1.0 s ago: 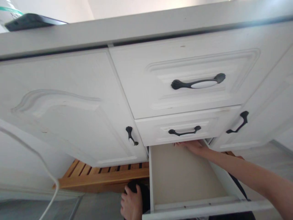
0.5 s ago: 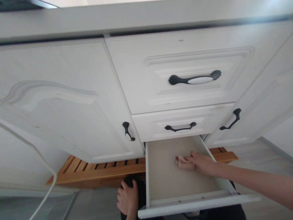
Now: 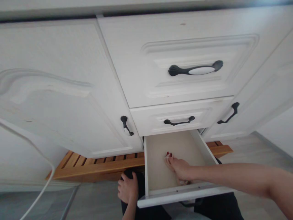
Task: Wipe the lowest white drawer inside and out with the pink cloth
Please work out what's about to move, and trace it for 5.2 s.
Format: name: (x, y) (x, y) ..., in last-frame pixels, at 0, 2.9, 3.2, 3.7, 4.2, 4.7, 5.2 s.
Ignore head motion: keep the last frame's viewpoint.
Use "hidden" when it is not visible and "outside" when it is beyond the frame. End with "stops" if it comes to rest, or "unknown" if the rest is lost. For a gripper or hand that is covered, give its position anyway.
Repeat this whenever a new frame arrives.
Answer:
pink cloth: hidden (196, 134) (165, 138) (160, 140) (156, 142) (197, 136) (157, 144)

